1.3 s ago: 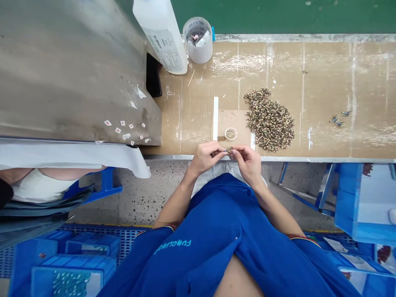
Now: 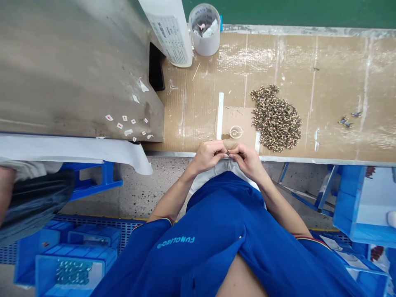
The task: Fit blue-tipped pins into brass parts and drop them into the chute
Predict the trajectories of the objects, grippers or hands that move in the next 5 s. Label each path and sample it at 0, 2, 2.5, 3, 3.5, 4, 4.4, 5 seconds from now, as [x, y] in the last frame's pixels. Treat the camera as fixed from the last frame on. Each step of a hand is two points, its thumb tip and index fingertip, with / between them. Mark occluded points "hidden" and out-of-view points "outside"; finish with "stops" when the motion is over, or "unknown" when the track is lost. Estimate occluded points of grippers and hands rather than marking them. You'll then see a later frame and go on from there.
blue-tipped pin with brass part: [227, 153] [259, 157] [346, 129] [348, 133] [346, 134] [343, 141] hidden hidden
small blue-tipped pin: hidden hidden hidden hidden [183, 158] [219, 140] [227, 144] [229, 151]
right hand: [228, 154]/[231, 158] [270, 151]/[265, 152] [355, 124]/[354, 126] [354, 131]/[357, 131] [350, 134]/[357, 132] [349, 139]/[353, 140] [312, 134]/[308, 134] [243, 134]/[241, 133]

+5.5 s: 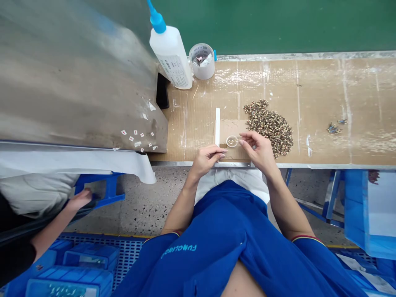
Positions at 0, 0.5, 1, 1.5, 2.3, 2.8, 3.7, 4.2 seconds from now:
thin wooden glue pick: [236, 139] [230, 140] [230, 141] [237, 148] [232, 152] [231, 152] [234, 140] [232, 141]
right hand: [238, 141]/[237, 137] [232, 140]/[230, 142] [233, 139]/[232, 145] [241, 146]/[239, 149] [235, 149]/[235, 153] [234, 149]/[234, 153] [238, 139]/[236, 141] [272, 152]/[270, 154]

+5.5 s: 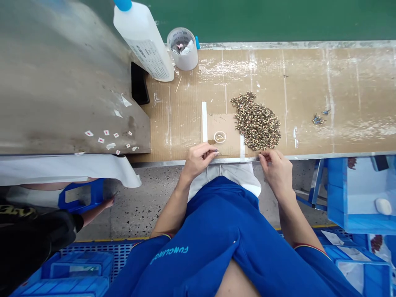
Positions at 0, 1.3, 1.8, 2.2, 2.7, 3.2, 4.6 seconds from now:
small brass part: [259, 153] [223, 156] [222, 157] [220, 158] [222, 154] [221, 156] [219, 157]
left hand: [219, 151]/[218, 153] [224, 158]/[219, 160] [222, 159]/[218, 162] [222, 159]/[215, 165] [223, 158]/[219, 160] [219, 156]/[218, 162] [218, 156]/[217, 163]
right hand: [260, 154]/[259, 157] [223, 156]/[223, 158] [221, 159]/[223, 162] [219, 159]/[223, 162] [221, 155]/[223, 157] [220, 158]/[224, 161] [216, 158]/[219, 161]

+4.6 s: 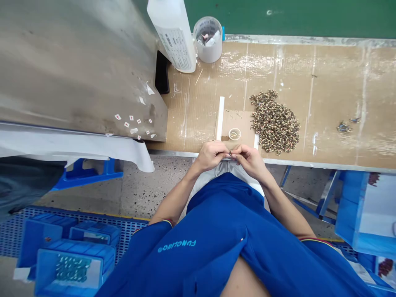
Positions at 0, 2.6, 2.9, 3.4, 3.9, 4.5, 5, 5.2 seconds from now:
small blue-tipped pin: [230, 153] [350, 132] [351, 133] [351, 134] hidden hidden hidden hidden
small brass part: [231, 153] [352, 132] [352, 133] [352, 134] hidden hidden hidden hidden
thin wooden glue pick: [235, 134] [235, 134] [235, 134] [235, 134] [235, 134] [232, 133] [238, 132] [240, 140]
small blue-tipped pin: hidden [197, 145] [216, 138] [220, 138] [226, 142] [226, 144] [230, 146] [230, 146]
left hand: [230, 152]/[228, 158] [198, 147]/[197, 144] [219, 139]/[217, 138] [220, 138]/[220, 136] [227, 142]/[227, 142] [229, 143]/[225, 146] [233, 145]/[228, 149] [234, 146]/[229, 150]
right hand: [229, 154]/[231, 157] [354, 128]/[357, 132] [355, 132]/[359, 133] [364, 124]/[360, 131] [249, 137]/[247, 133] [233, 131]/[230, 134] [243, 129]/[239, 134] [248, 136]/[244, 139]

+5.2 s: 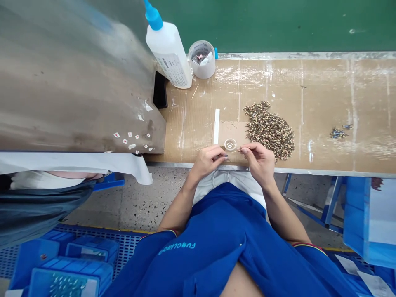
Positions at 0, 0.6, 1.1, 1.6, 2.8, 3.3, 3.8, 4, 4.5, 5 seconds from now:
small brass part: hidden hidden hidden hidden [251, 152] [235, 156] [232, 157] [232, 158] [230, 159] [229, 160]
right hand: [243, 147]/[239, 150] [235, 151]/[232, 156] [233, 153]/[231, 157] [237, 149]/[234, 153] [251, 152]/[250, 156] [235, 156]/[234, 156] [233, 159]/[230, 160] [233, 158]/[230, 161] [232, 162]/[232, 164] [228, 162]/[230, 165]

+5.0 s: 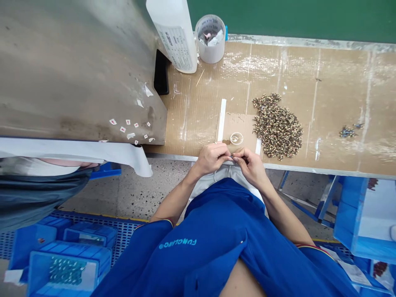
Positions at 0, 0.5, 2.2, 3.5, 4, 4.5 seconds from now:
small blue-tipped pin: [231, 156] [235, 154] [354, 143] [349, 141] [349, 142] hidden
small brass part: [233, 155] [237, 152] [356, 143] [350, 141] [351, 142] hidden
small blue-tipped pin: hidden hidden hidden [192, 140] [215, 133] [222, 140]
right hand: [233, 157]/[234, 160] [237, 154]/[236, 155] [355, 141]/[358, 144] [350, 137]/[355, 142] [353, 139]/[356, 142] [323, 135]/[320, 135]

